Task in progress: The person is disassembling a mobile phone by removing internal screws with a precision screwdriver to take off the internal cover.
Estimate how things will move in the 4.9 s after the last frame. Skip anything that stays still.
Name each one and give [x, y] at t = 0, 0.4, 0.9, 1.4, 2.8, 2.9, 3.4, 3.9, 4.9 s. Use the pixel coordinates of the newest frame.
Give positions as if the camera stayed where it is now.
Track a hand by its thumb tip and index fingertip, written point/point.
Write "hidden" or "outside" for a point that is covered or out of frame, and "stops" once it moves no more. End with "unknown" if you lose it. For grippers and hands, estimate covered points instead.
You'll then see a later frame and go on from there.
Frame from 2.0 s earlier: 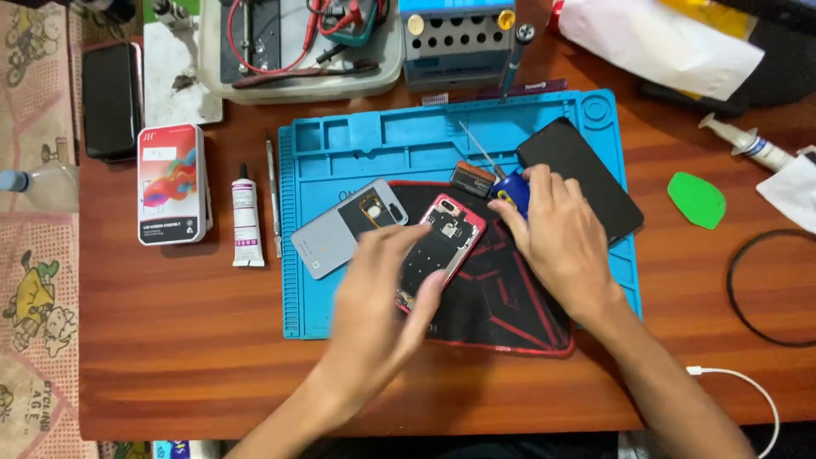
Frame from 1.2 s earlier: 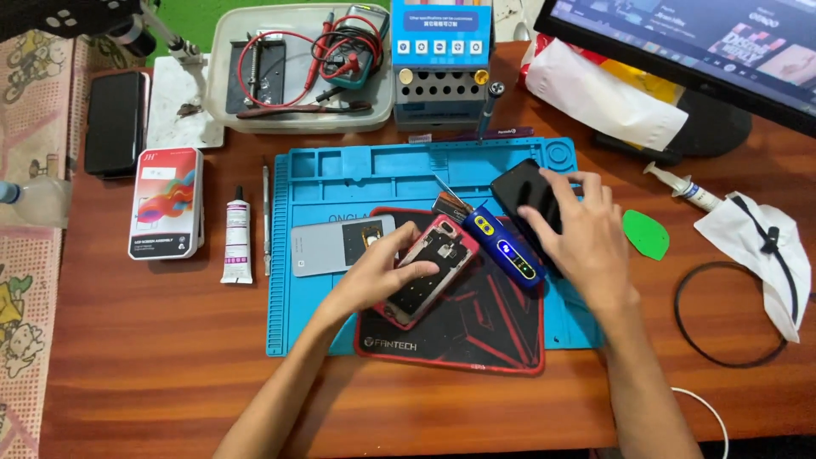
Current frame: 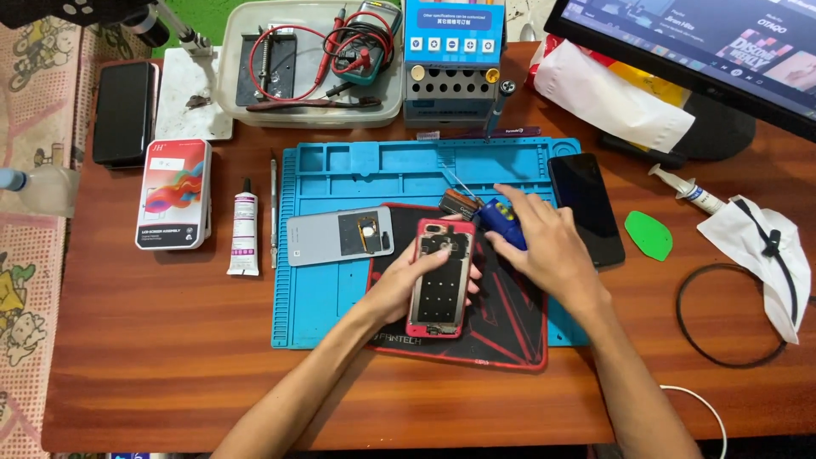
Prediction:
red phone with exposed internals: [440, 278] [437, 267] [438, 247] [439, 244] [431, 245] stops
blue electric rotary tool: [513, 233] [544, 256] [525, 263] stops
silver precision screwdriver: [498, 110] [498, 110] [496, 112] [502, 110] [482, 219] [484, 220] [489, 222] stops
left hand: [449, 252]/[457, 237] [432, 231]/[450, 227] [416, 190]/[472, 216] [415, 190]/[470, 215] [403, 201]/[443, 182] [406, 203]/[443, 182] [411, 211]/[439, 184] [409, 213]/[437, 185] [405, 207]/[449, 191]
right hand: [491, 240]/[497, 186] [525, 242]/[543, 192] [484, 113]/[481, 98] [492, 109]/[487, 98] [481, 225]/[496, 228] [480, 225]/[494, 229] [471, 235]/[505, 220] [479, 237]/[498, 223] [479, 235]/[482, 222]

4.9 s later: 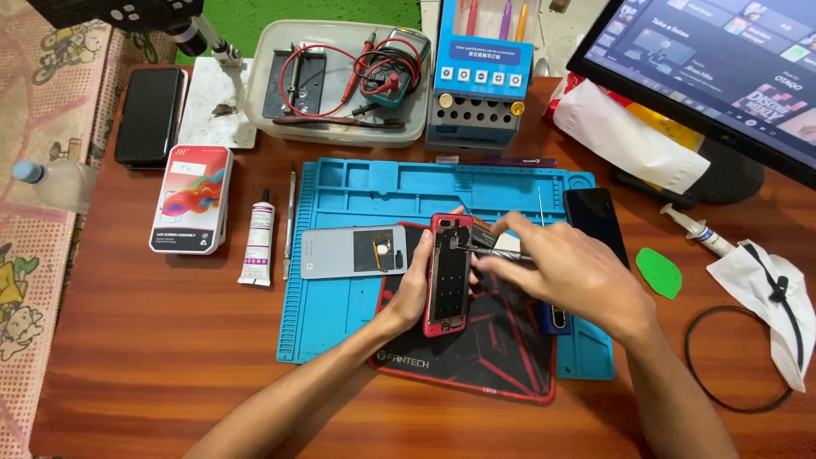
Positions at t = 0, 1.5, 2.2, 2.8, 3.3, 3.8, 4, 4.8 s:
silver precision screwdriver: [507, 255] [478, 197] [513, 256] [507, 242] [489, 250] [489, 249] [488, 249] [481, 253]
left hand: [425, 230]/[467, 216] [450, 235]/[492, 272] [420, 217]/[478, 258] [421, 223]/[476, 254] [429, 230]/[468, 212] [429, 230]/[468, 213] [429, 230]/[468, 212] [433, 231]/[463, 206]
right hand: [498, 263]/[501, 250] [464, 192]/[459, 198] [533, 273]/[524, 255] [498, 252]/[494, 241] [487, 258]/[483, 250] [489, 257]/[483, 250] [488, 257]/[482, 250] [478, 257]/[511, 262]

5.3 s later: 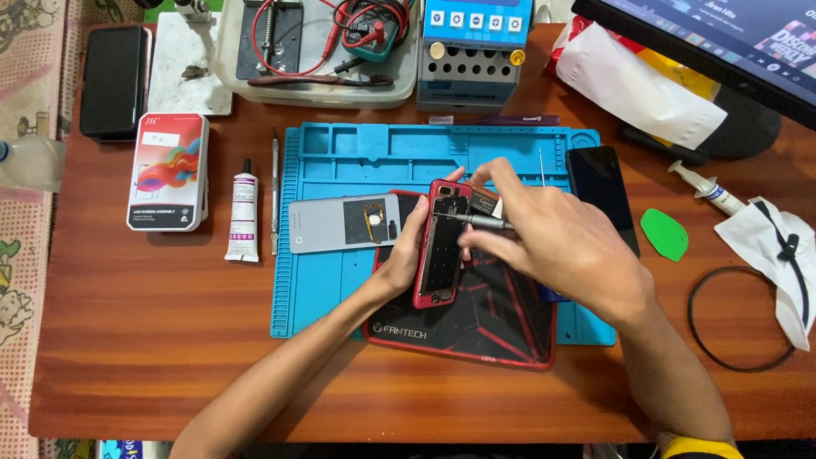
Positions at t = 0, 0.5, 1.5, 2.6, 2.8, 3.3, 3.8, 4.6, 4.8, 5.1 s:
red phone with exposed internals: [442, 245] [440, 241] [423, 230] [426, 222] [427, 223] [430, 227] [433, 230] [427, 224] [410, 214] [404, 216]
silver precision screwdriver: [482, 221] [476, 214] hidden [495, 186] [492, 184] [496, 185] [493, 188] [497, 182] [483, 159] [482, 157]
left hand: [425, 197]/[458, 167] [418, 192]/[453, 166] [379, 189]/[414, 158] [396, 163]/[449, 150] [401, 168]/[449, 151] [408, 175]/[448, 151] [417, 178]/[454, 154] [398, 174]/[435, 147] [368, 173]/[401, 141] [360, 179]/[391, 144]
right hand: [466, 239]/[491, 201] [476, 228]/[489, 218] [450, 172]/[452, 175] [492, 193]/[488, 179] [484, 191]/[477, 173] [485, 187]/[490, 193] [489, 188]/[522, 190] [492, 194]/[504, 184] [471, 161]/[479, 159] [458, 171]/[464, 177]

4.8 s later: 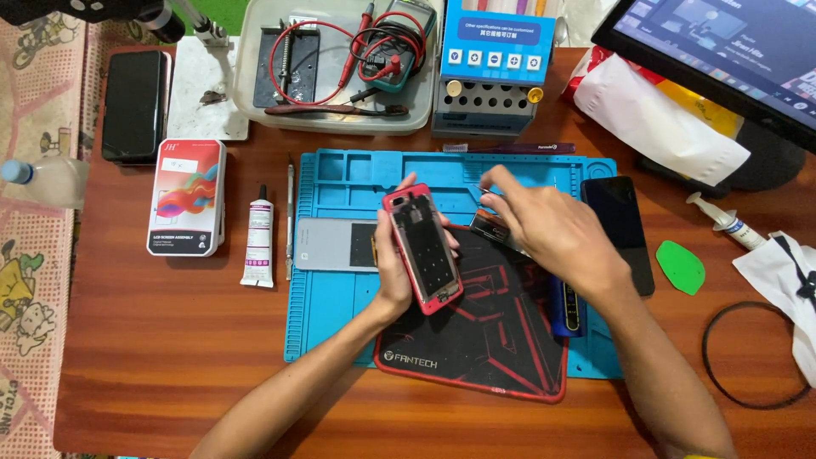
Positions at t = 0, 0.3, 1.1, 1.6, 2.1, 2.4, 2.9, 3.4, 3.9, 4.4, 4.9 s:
silver precision screwdriver: [497, 200] [496, 196] [493, 188] hidden hidden hidden hidden hidden hidden [474, 166] [462, 160]
left hand: [382, 211]/[415, 175] [374, 216]/[405, 177] [367, 215]/[397, 177] [361, 217]/[390, 177] [360, 218]/[387, 177] [361, 216]/[388, 177] [362, 217]/[389, 177] stops
right hand: [486, 203]/[494, 199] [472, 206]/[477, 209] [507, 205]/[500, 190] [488, 206]/[477, 197] [458, 191]/[449, 175] [462, 213]/[458, 187] [459, 190]/[459, 186] [428, 166]/[428, 169] [424, 165]/[428, 178] [415, 164]/[426, 171] [453, 167]/[457, 166]

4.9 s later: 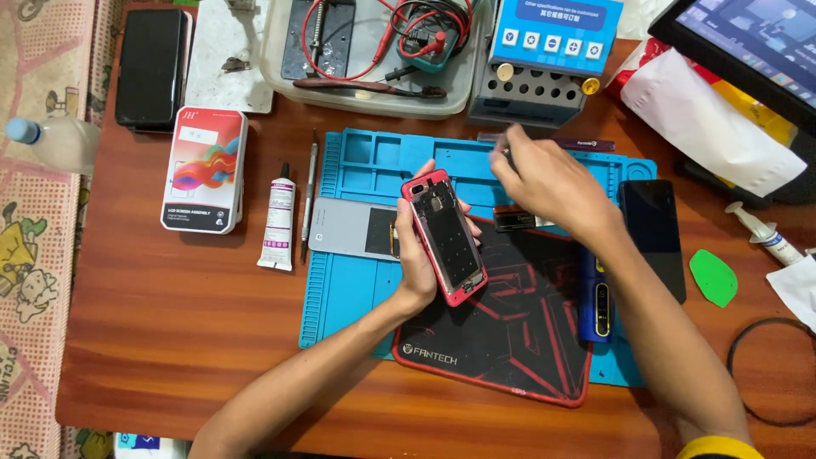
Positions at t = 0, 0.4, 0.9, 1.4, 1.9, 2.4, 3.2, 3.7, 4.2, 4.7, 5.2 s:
red phone with exposed internals: [445, 237] [458, 243] [468, 247] [470, 249] [472, 252] [471, 248] [461, 242] stops
silver precision screwdriver: [505, 150] [545, 196] [548, 201] [546, 200] [538, 201] [539, 201] [532, 166] [496, 164] [481, 147] [523, 167] [535, 182]
left hand: [397, 202]/[430, 163] [424, 195]/[459, 161] [446, 198]/[478, 166] [448, 200]/[475, 162] [456, 202]/[477, 161] [453, 200]/[474, 160] [432, 193]/[459, 159] [419, 189]/[459, 161] [414, 190]/[451, 160] [410, 191]/[480, 203] [421, 189]/[485, 200]
right hand: [496, 158]/[498, 157] [535, 207]/[520, 164] [536, 218]/[528, 194] [526, 215]/[523, 193] [528, 203]/[572, 213] [520, 216]/[541, 181] [515, 175]/[532, 164] [471, 181]/[466, 171] [471, 159]/[477, 159] [533, 174]/[520, 159] [523, 192]/[519, 184]

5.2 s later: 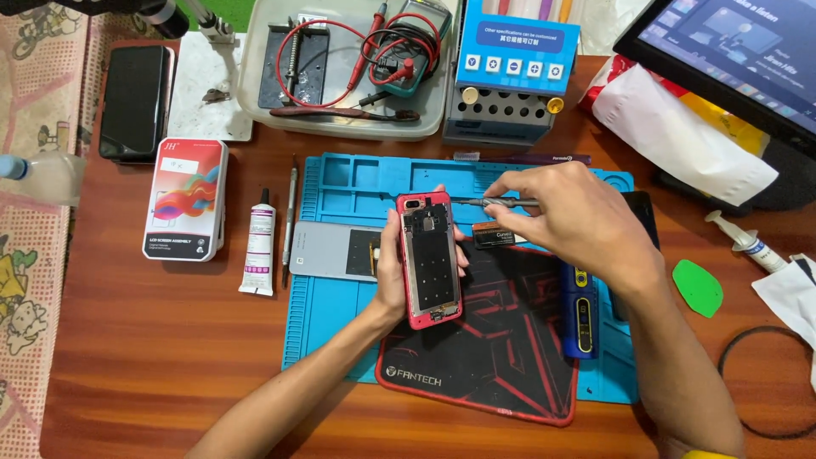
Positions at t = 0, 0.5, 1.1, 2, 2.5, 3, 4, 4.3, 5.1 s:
silver precision screwdriver: [502, 201] [500, 205] [497, 211] [503, 214] [478, 181] [481, 190] [489, 211] stops
left hand: [393, 212]/[458, 220] [408, 221]/[450, 197] [404, 220]/[458, 230] [394, 209]/[463, 234] [381, 220]/[450, 232] [371, 215]/[446, 226] [410, 215]/[446, 180] [410, 216]/[446, 180] [416, 218]/[450, 184]
right hand: [491, 212]/[488, 204] [498, 186]/[545, 227] [486, 229]/[507, 204] [497, 213]/[508, 222] [472, 185]/[467, 180] [451, 179]/[446, 170] [473, 225]/[465, 208] [471, 219]/[463, 205] [485, 194]/[526, 241]

